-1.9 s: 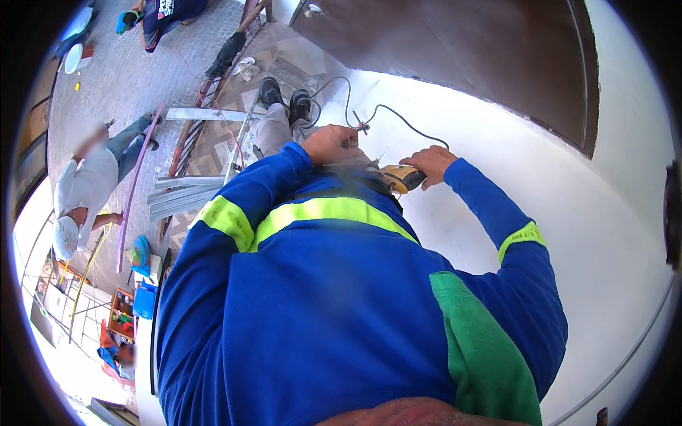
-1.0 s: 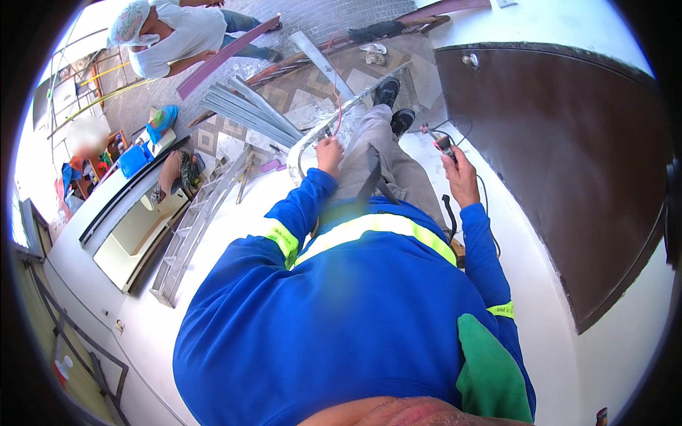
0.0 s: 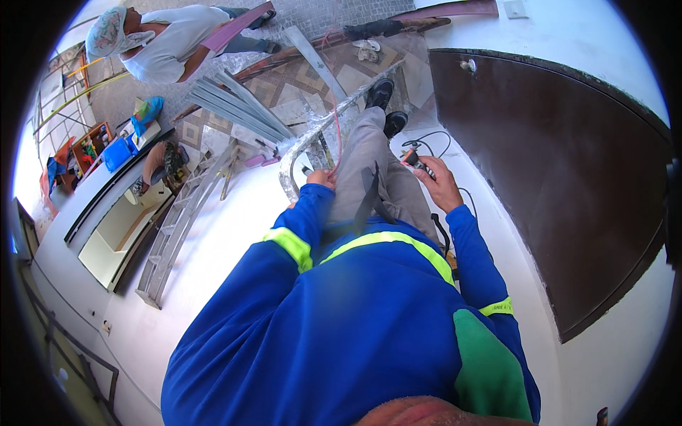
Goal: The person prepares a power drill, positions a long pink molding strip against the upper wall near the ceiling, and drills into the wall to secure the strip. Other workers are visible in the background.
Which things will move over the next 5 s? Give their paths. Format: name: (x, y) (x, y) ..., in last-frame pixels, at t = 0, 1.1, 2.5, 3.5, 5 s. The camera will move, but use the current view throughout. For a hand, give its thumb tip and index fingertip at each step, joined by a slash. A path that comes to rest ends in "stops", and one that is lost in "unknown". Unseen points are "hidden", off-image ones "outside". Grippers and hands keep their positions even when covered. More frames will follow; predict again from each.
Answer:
white power strip with red cord: (305, 170) (415, 101) (423, 102) (318, 171) (322, 158)
left hand: (327, 170)/(330, 169) (381, 127)/(388, 119) (405, 118)/(415, 95) (298, 166)/(316, 160) (314, 160)/(312, 162)
right hand: (416, 171)/(419, 157) (414, 136)/(425, 115) (429, 139)/(443, 133) (347, 155)/(337, 146) (404, 165)/(399, 154)

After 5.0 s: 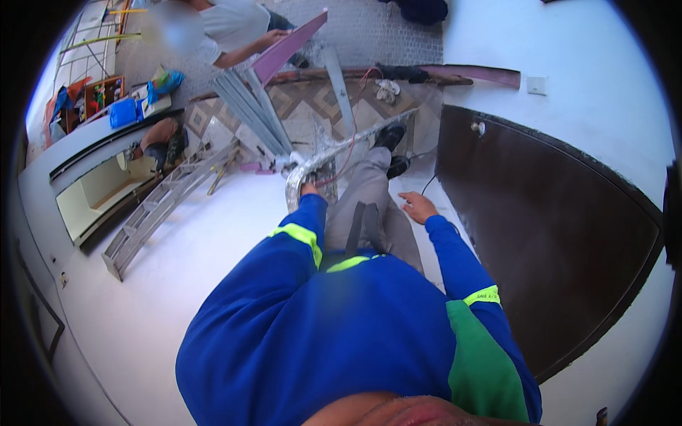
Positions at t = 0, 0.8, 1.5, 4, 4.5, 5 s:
long pink molding strip: (288, 48) (299, 46) (292, 49) (604, 185) (622, 276) hidden
left hand: (315, 181)/(312, 182) (273, 70)/(253, 60) (274, 73)/(271, 71) unknown
right hand: (401, 206)/(398, 195) (430, 214)/(431, 201) (437, 223)/(439, 210) unknown

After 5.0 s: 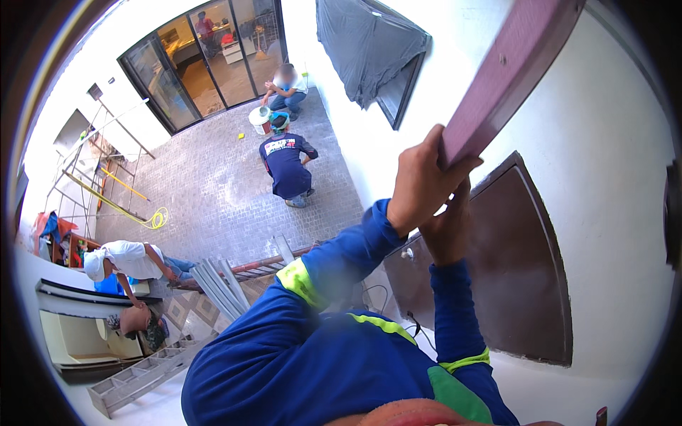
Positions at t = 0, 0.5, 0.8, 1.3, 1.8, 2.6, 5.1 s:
long pink molding strip: (506, 80) (543, 157) (551, 180) hidden hidden hidden hidden
left hand: (475, 164)/(451, 144) (399, 240)/(377, 182) (334, 216)/(314, 180) unknown
right hand: (413, 199)/(461, 165) (384, 222)/(412, 192) (365, 212)/(394, 175) unknown

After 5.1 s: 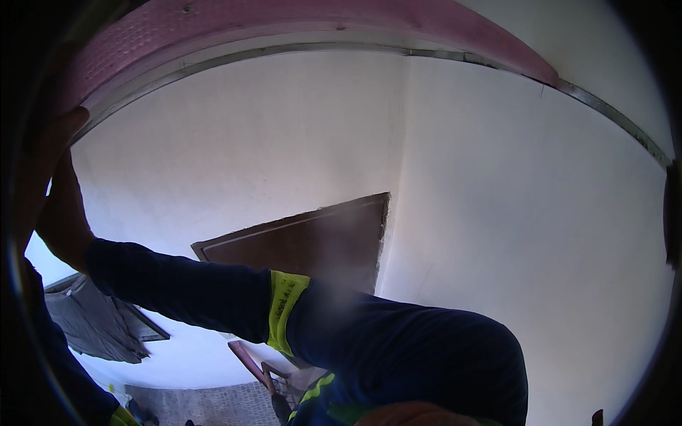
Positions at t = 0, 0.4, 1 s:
long pink molding strip: (277, 15) (258, 19) (52, 118)

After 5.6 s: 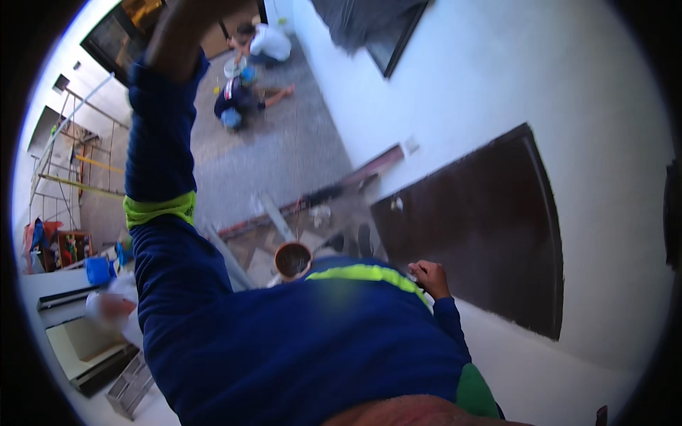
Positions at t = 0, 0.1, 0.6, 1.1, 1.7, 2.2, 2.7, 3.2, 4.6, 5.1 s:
yellow corded power drill: hidden hidden (432, 338) (410, 345) (402, 348) (413, 351) (422, 349) (436, 339) outside outside
right hand: (410, 265)/(411, 268) (409, 288)/(407, 285) (415, 335)/(429, 327) (400, 352)/(408, 332) (403, 359)/(404, 337) (427, 361)/(421, 345) (427, 355)/(420, 342) (457, 352)/(450, 331) outside outside

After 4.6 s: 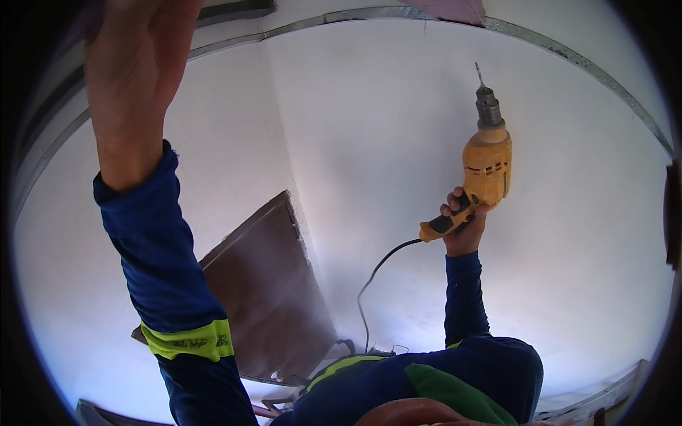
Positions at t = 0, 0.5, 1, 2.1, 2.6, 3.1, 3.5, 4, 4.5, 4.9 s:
yellow corded power drill: (485, 170) (511, 184) (494, 194) (482, 202) (474, 191) (461, 158) (456, 141) stops
long pink molding strip: (442, 9) outside outside outside outside outside outside outside outside outside
right hand: (494, 209)/(467, 185) (515, 221)/(494, 197) (497, 226)/(477, 203) (487, 234)/(463, 214) (479, 227)/(452, 201) (468, 194)/(438, 170) (460, 173)/(431, 150) (455, 167)/(429, 146) (458, 169)/(428, 146) (452, 165)/(430, 149)

